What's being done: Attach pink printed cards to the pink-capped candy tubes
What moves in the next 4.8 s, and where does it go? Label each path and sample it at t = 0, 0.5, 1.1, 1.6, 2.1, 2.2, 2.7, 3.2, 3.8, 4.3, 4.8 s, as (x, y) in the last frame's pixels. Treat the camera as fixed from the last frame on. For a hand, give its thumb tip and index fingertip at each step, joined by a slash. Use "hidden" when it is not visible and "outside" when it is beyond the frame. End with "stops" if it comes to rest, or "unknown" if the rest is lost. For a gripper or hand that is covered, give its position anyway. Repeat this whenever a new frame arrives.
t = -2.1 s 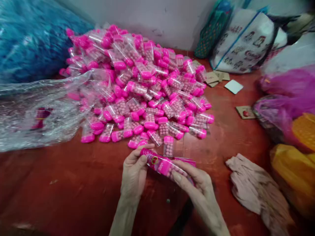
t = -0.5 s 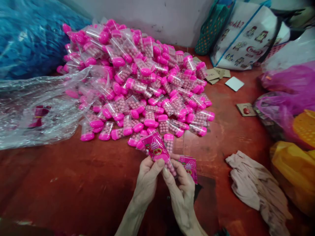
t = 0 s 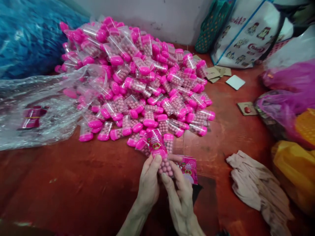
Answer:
clear candy tube with pink cap: (164, 164) (160, 165) (163, 167) (164, 163) (167, 168) stops
pink printed sleeve card: (156, 144) (151, 145) (155, 148) (156, 144) (169, 147) (173, 147) (177, 146) (172, 146) (180, 148) (185, 152) (180, 149)
left hand: (160, 155)/(170, 155) (154, 150)/(164, 152) (158, 154)/(167, 154) (165, 159)/(169, 150) (166, 163)/(170, 166) (170, 167)/(174, 166) (169, 163)/(173, 174) (168, 162)/(169, 170) (172, 164)/(172, 171) (174, 165)/(171, 178) (164, 156)/(167, 169)
right hand: (165, 175)/(166, 159) (163, 177)/(163, 161) (165, 180)/(167, 164) (164, 171)/(161, 161) (175, 160)/(172, 150) (171, 158)/(166, 154) (173, 159)/(169, 156) (169, 161)/(167, 156) (170, 157)/(170, 164) (174, 158)/(172, 160) (169, 160)/(168, 161)

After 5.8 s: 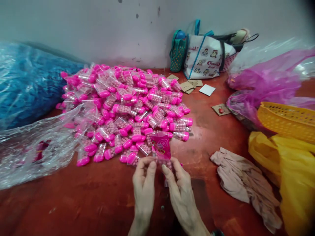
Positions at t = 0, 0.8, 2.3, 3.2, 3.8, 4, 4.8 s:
clear candy tube with pink cap: (163, 164) (166, 172) (159, 169) (167, 175) (164, 172) (166, 171) (165, 177)
pink printed sleeve card: (161, 146) (158, 155) (151, 151) (178, 157) (174, 155) (174, 154) (179, 162)
left hand: (155, 162)/(154, 160) (165, 164)/(168, 155) (156, 166)/(161, 157) (176, 179)/(176, 177) (173, 174)/(172, 175) (169, 169)/(169, 179) (172, 181)/(173, 171)
right hand: (166, 168)/(164, 159) (169, 178)/(165, 166) (166, 170)/(160, 175) (170, 160)/(166, 167) (166, 165)/(164, 168) (169, 163)/(166, 165) (164, 167)/(160, 168)

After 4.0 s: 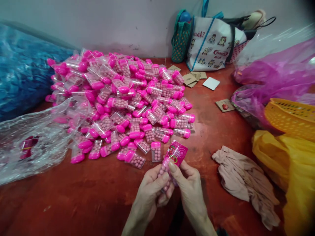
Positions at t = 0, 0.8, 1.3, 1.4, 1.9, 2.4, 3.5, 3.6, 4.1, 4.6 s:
clear candy tube with pink cap: (166, 173) (165, 179) (161, 174) (162, 174) (161, 182) (163, 199) (167, 199) (164, 203) (156, 184) (156, 190)
pink printed sleeve card: (175, 155) (180, 163) (172, 156) (173, 154) (172, 165) (178, 180) (180, 181) (174, 182) (158, 164) (146, 171)
left hand: (169, 171)/(169, 182) (173, 184)/(173, 171) (166, 176)/(168, 180) (165, 176)/(166, 182) (167, 186)/(169, 188) (173, 200)/(175, 194) (176, 208)/(176, 198) (174, 204)/(175, 197) (153, 184)/(154, 175) (152, 181)/(156, 176)
right hand: (170, 165)/(166, 166) (164, 168)/(160, 169) (171, 166)/(166, 162) (169, 167)/(166, 161) (164, 180)/(161, 172) (160, 186)/(155, 184) (164, 188)/(159, 183) (161, 191)/(156, 183) (166, 195)/(165, 179) (160, 202)/(160, 183)

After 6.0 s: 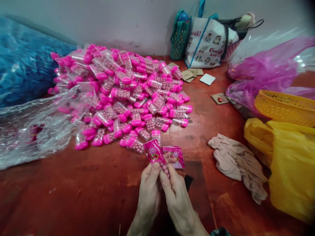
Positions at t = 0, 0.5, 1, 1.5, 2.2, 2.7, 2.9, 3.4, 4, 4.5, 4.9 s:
clear candy tube with pink cap: (162, 167) (157, 171) (159, 164) (159, 161) (159, 160) (160, 158) (155, 155) (158, 162) (158, 162) (160, 158) (160, 161)
pink printed sleeve card: (154, 152) (149, 156) (153, 150) (156, 146) (156, 147) (156, 145) (150, 142) (158, 147) stops
left hand: (161, 163)/(168, 156) (153, 157)/(162, 154) (155, 162)/(164, 157) (152, 165)/(155, 159) (152, 164)/(157, 162) (157, 160)/(160, 156) (155, 157)/(159, 156) (159, 160)/(163, 167) (159, 159)/(162, 167) (161, 158)/(163, 165) (161, 160)/(162, 168)
right hand: (164, 175)/(163, 164) (159, 177)/(157, 167) (161, 169)/(155, 166) (163, 164)/(158, 171) (161, 164)/(156, 168) (161, 161)/(156, 163) (161, 163)/(158, 163) (172, 160)/(163, 155) (168, 160)/(163, 165) (170, 157)/(164, 160) (169, 162)/(164, 165)

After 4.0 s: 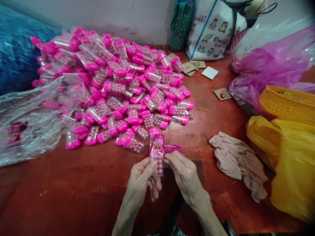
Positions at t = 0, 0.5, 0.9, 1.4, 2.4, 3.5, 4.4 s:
clear candy tube with pink cap: (157, 163) (159, 159) (159, 162) (163, 161) (163, 159) (164, 160) (161, 156)
pink printed sleeve card: (157, 147) (157, 145) (158, 146) (166, 147) (167, 146) (168, 150) (164, 151)
left hand: (158, 161)/(161, 169) (160, 160)/(162, 166) (160, 161)/(161, 170) (167, 169)/(166, 173) (165, 166)/(164, 168) (162, 169)/(157, 159) (160, 163)/(156, 156)
right hand: (168, 162)/(163, 167) (170, 159)/(164, 161) (168, 164)/(163, 166) (165, 151)/(162, 154) (164, 153)/(162, 154) (165, 154)/(162, 157) (159, 157)/(156, 157)

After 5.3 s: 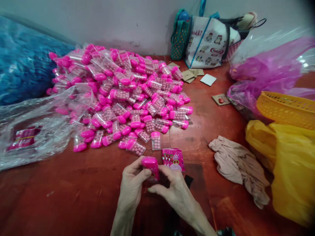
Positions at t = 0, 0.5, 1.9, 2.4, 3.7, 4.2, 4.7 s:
right hand: (149, 190)/(149, 171) (146, 191)/(143, 180) (150, 186)/(143, 172) (151, 186)/(145, 176) (233, 162)/(225, 159) (224, 169)/(219, 164) (222, 168)/(218, 164)

